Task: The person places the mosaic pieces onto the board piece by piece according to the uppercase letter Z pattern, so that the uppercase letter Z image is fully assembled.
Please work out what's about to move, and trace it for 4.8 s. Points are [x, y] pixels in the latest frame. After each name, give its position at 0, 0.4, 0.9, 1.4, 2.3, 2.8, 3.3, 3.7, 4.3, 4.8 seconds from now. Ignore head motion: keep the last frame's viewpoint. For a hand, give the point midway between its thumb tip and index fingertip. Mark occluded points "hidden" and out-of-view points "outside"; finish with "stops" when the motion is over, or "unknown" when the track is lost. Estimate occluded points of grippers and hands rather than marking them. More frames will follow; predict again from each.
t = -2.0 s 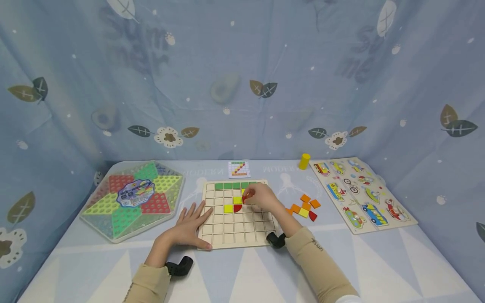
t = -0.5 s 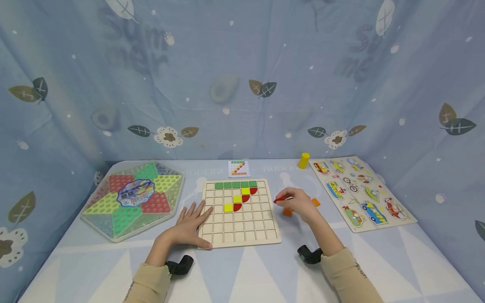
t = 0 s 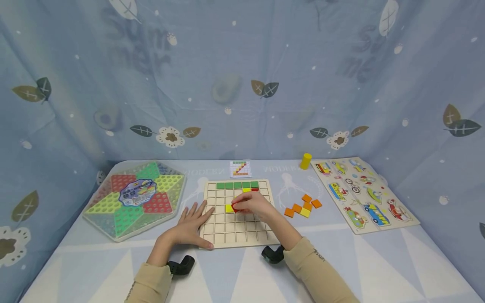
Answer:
red quarter-circle tile: [238, 206] [228, 213] [228, 216] stops
yellow square tile: [305, 213] [305, 213] [305, 213] [305, 213] [305, 213] [304, 212] [304, 213] [302, 214] [240, 208] [220, 217]
right hand: [230, 205] [226, 211] [229, 216] [239, 208] [298, 217] [301, 218] [303, 217] [301, 218] [238, 207] [218, 216]

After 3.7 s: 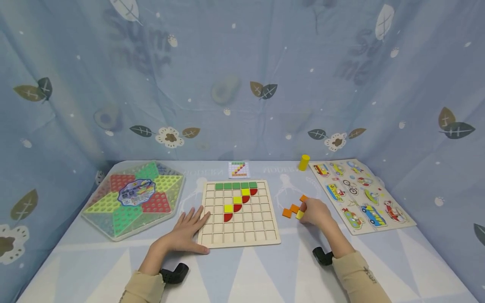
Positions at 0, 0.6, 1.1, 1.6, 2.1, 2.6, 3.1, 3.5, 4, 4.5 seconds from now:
yellow square tile: [300, 215] [238, 208] [218, 216] stops
orange square tile: [287, 213] [287, 213] [287, 213] [287, 213] [284, 211] [282, 210] [258, 203] [223, 222] [218, 227] [218, 227]
right hand: [299, 218] [236, 207] [216, 216] [219, 213] [268, 207] [278, 211] [255, 205] [222, 221] [215, 227] [231, 217]

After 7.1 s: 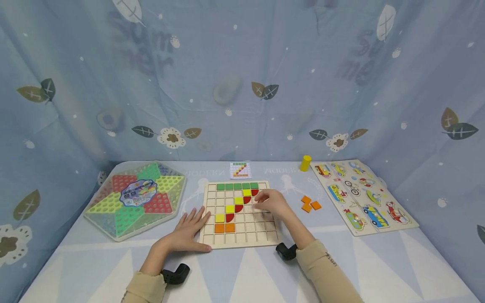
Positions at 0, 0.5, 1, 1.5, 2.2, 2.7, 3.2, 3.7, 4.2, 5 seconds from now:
orange square tile: [306, 199] [299, 202] [293, 204] [249, 214] [240, 227] stops
orange square tile: [307, 208] [307, 208] [307, 208] [307, 208] [307, 208] [307, 208] [303, 213] [270, 210] [250, 224] [250, 226]
right hand: [253, 204] [297, 197] [287, 198] [249, 213] [246, 217] [295, 211] [300, 216] [269, 210] [248, 223] [283, 203]

